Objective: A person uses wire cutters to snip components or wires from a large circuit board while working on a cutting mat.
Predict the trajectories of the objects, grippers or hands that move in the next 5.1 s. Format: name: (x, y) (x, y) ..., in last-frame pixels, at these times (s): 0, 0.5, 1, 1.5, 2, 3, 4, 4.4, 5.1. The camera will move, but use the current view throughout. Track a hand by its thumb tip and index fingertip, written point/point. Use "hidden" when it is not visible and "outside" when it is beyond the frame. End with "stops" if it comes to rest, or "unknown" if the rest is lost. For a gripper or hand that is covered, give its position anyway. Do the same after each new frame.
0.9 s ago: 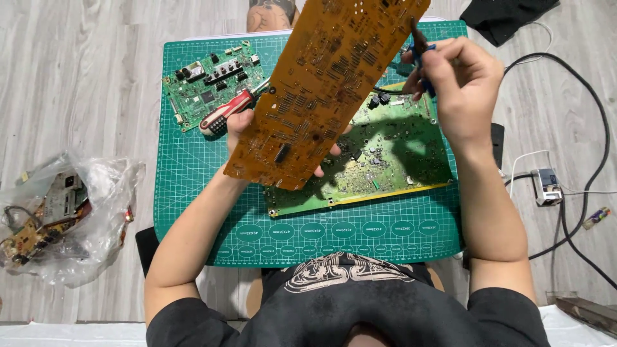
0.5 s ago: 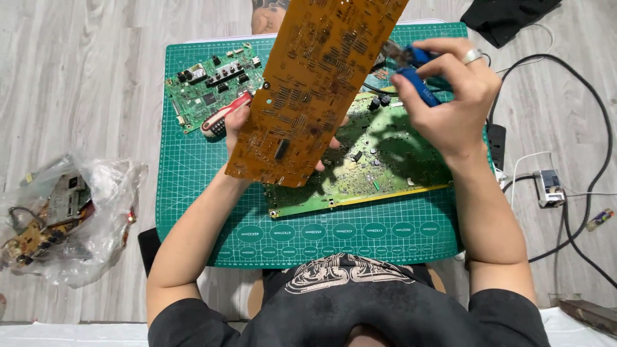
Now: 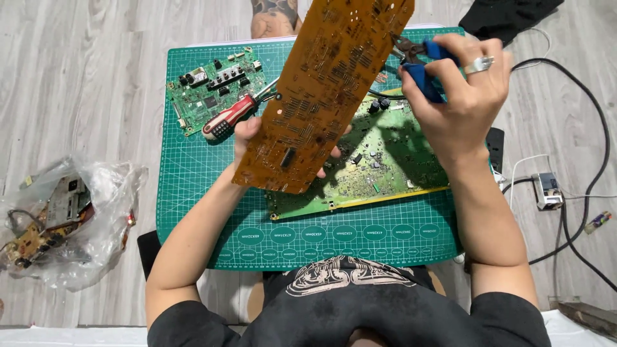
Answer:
long orange-brown circuit board: (323, 89) (325, 86) (321, 87) (320, 89) (322, 92) (319, 92) (316, 87) (316, 86) (309, 82)
blue-handled wire cutters: (418, 61) (436, 54) (425, 57) (427, 57) (424, 63) (421, 62) (424, 61) (421, 62) (413, 60)
left hand: (259, 127)/(324, 97) (256, 124)/(315, 96) (256, 135)/(314, 102) (250, 128)/(313, 99) (262, 148)/(309, 79) (258, 147)/(313, 89) (248, 130)/(311, 99) (246, 132)/(310, 100) (245, 131)/(304, 100)
right hand: (405, 64)/(428, 79) (417, 60)/(442, 71) (413, 57)/(432, 69) (410, 66)/(434, 76) (411, 69)/(430, 78) (406, 64)/(427, 77) (405, 67)/(430, 76) (403, 67)/(428, 79) (398, 72)/(426, 86)

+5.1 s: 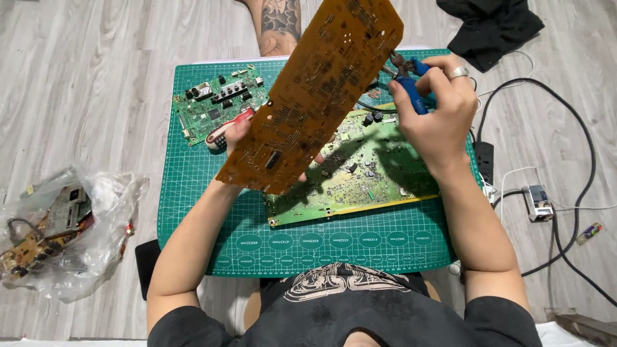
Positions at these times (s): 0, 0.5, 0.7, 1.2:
right hand: (394, 86)/(421, 99) (395, 88)/(419, 105) (411, 82)/(417, 104) (394, 86)/(420, 99)

